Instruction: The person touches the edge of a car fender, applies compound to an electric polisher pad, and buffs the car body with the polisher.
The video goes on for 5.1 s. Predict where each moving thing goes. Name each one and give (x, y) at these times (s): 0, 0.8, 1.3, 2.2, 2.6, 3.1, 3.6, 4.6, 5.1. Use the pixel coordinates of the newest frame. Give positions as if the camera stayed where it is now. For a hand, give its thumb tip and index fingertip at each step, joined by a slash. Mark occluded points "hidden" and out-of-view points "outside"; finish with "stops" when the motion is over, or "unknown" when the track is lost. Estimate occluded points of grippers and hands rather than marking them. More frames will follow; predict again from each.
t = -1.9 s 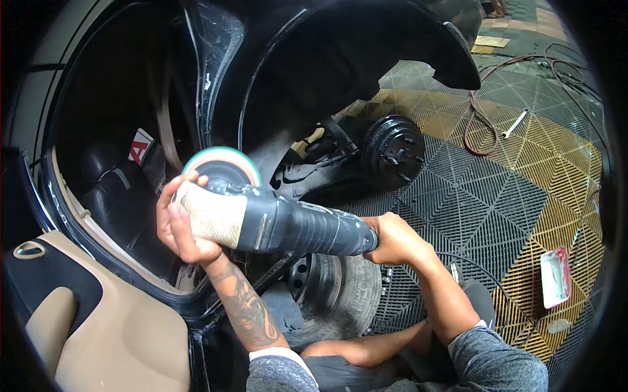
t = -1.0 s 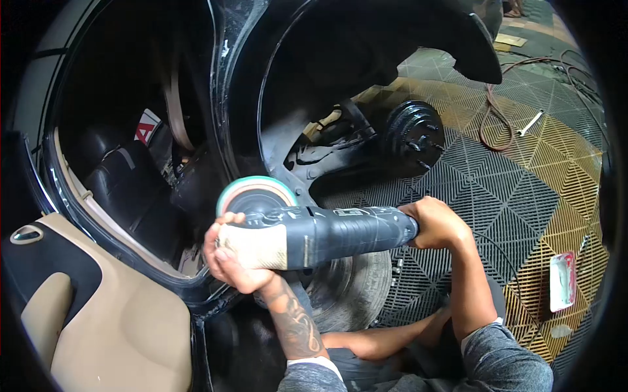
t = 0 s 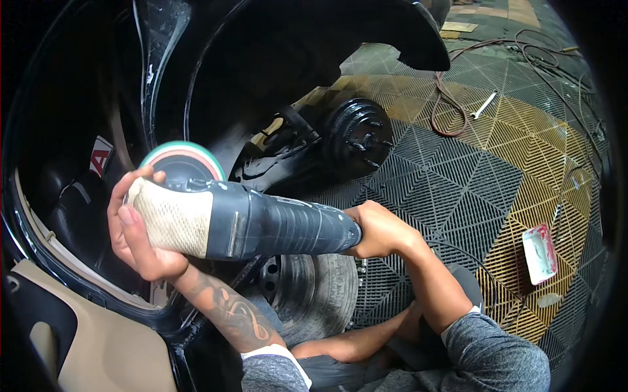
grey electric polisher with green pad: (237, 220) (239, 228) (268, 260) (259, 256) (240, 207) (285, 265) (227, 178) (271, 259) (254, 118)
left hand: (124, 216)/(130, 173) (142, 235)/(139, 194) (195, 295)/(181, 266) (181, 286)/(167, 256) (126, 194)/(134, 155) (227, 301)/(210, 277) (104, 127)/(127, 93) (201, 289)/(184, 262) (158, 28)/(182, 8)
right hand: (347, 249)/(339, 229) (353, 248)/(346, 228) (371, 242)/(356, 224) (366, 244)/(352, 223) (354, 247)/(352, 226) (373, 240)/(361, 223) (342, 250)/(340, 226) (365, 242)/(352, 223) (339, 239)/(342, 215)

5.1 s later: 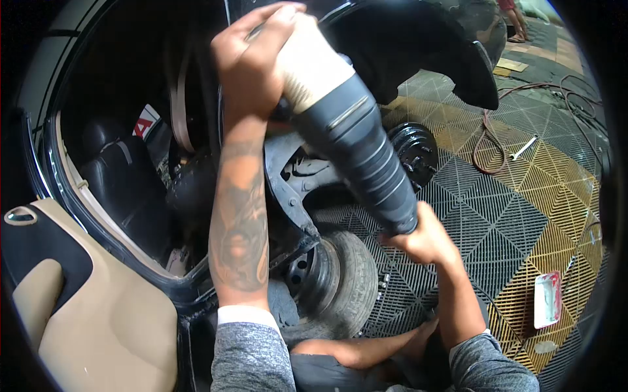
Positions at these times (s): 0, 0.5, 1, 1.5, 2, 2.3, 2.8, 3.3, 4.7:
grey electric polisher with green pad: (343, 122) (281, 224) (315, 269) (333, 270) (332, 266) (331, 267) (326, 265) (327, 268) (338, 272)
left hand: (284, 24)/(299, 12) (201, 203)/(208, 168) (283, 287)/(275, 266) (323, 282)/(303, 270) (321, 275)/(304, 263) (318, 274)/(302, 264) (313, 273)/(294, 259) (313, 278)/(295, 264) (319, 286)/(308, 277)
right hand: (383, 241)/(388, 222) (333, 278)/(330, 202) (352, 287)/(330, 245) (370, 280)/(346, 246) (369, 279)/(347, 243) (369, 280)/(345, 244) (366, 279)/(341, 242) (367, 281)/(341, 246) (373, 279)/(348, 249)

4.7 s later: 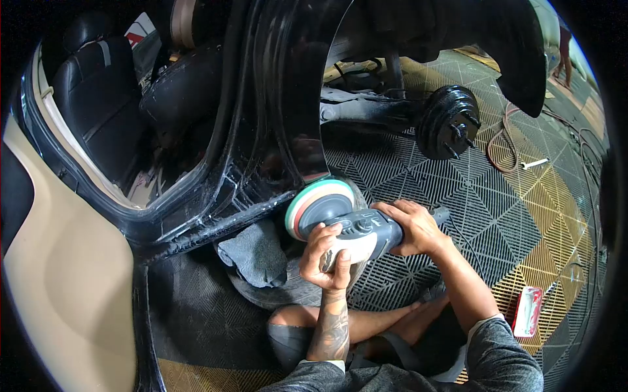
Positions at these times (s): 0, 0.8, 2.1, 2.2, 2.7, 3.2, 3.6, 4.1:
left hand: (345, 249)/(330, 234) (340, 247)/(324, 230) (336, 249)/(320, 227) (337, 248)/(321, 226) (332, 241)/(320, 222) (318, 226)/(312, 206) (324, 241)/(312, 217) (334, 239)/(318, 214)
right hand: (394, 246)/(376, 204) (399, 249)/(378, 202) (397, 248)/(376, 200) (398, 248)/(377, 200) (407, 249)/(382, 201) (413, 259)/(388, 200) (415, 253)/(387, 196) (409, 253)/(385, 191)

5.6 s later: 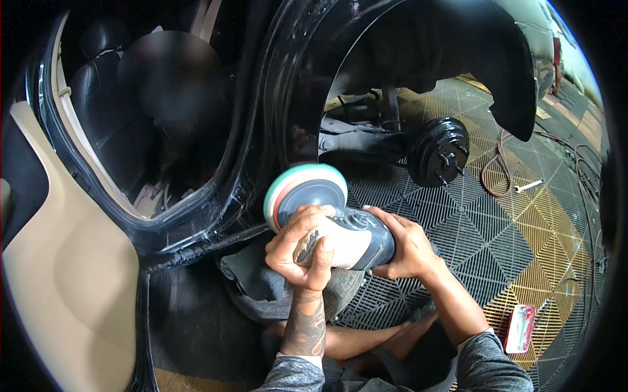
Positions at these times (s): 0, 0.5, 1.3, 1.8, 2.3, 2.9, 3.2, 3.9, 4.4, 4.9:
grey electric polisher with green pad: (345, 235) (442, 87) (338, 223) (340, 243) (422, 99) (500, 51) (426, 88) (403, 117) (508, 50) (357, 185)
left hand: (326, 239)/(315, 211) outside (297, 230)/(287, 191) (307, 256)/(296, 227) outside unknown
right hand: (379, 265)/(369, 205) (427, 162)/(439, 93) (363, 256)/(368, 200) (364, 270)/(365, 221) (416, 173)/(430, 110) (490, 95)/(508, 70) (426, 158)/(443, 108) (413, 169)/(419, 117) (495, 94)/(516, 67) (393, 225)/(393, 155)

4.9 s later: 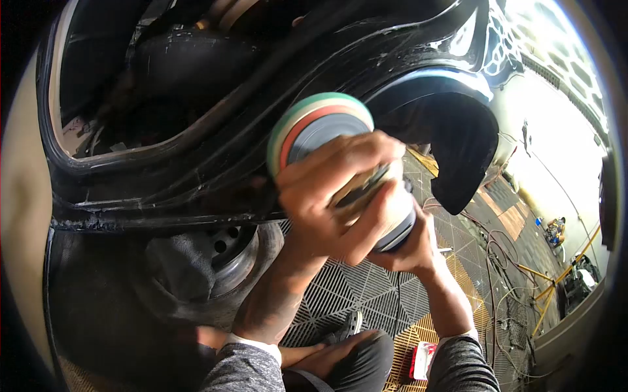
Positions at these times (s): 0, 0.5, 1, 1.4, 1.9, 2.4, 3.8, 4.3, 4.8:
grey electric polisher with green pad: (383, 211) (333, 239) (467, 185) (485, 161) (421, 189) (495, 158) (331, 244) (319, 244) (318, 258)
left hand: (385, 184)/(391, 146) (320, 252)/(317, 223) (511, 128)/(511, 112) (521, 103)/(517, 91) (453, 121)/(462, 95) (527, 105)/(522, 99) (332, 239)/(332, 217) (305, 262)/(303, 245) (306, 270)/(302, 255)
right hand: (372, 251)/(387, 194) (336, 272)/(350, 222) (438, 209)/(446, 182) (457, 194)/(467, 169) (392, 233)/(407, 179) (471, 183)/(481, 166) (340, 276)/(353, 228) (336, 286)/(344, 241) (337, 290)/(340, 250)

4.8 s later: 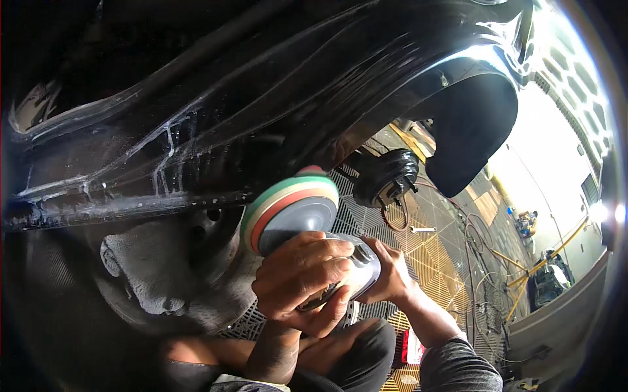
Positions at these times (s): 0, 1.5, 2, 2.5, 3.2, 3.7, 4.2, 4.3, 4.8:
grey electric polisher with green pad: (343, 255) (330, 261) (331, 263) (347, 308) outside (183, 384) (191, 375) (185, 380) (183, 387)
left hand: (350, 283)/(348, 264) (334, 288)/(329, 265) (332, 292)/(327, 272) (392, 347)/(378, 318) outside/(249, 331) outside/(158, 358) outside/(137, 343) outside/(145, 353) outside/(153, 358)
right hand: (352, 287)/(358, 239) (342, 286)/(346, 241) (341, 286)/(343, 243) (333, 332)/(338, 281) (287, 391)/(280, 352) (262, 378)/(255, 348) (413, 332)/(425, 320) (407, 340)/(421, 334) (400, 354)/(412, 353)

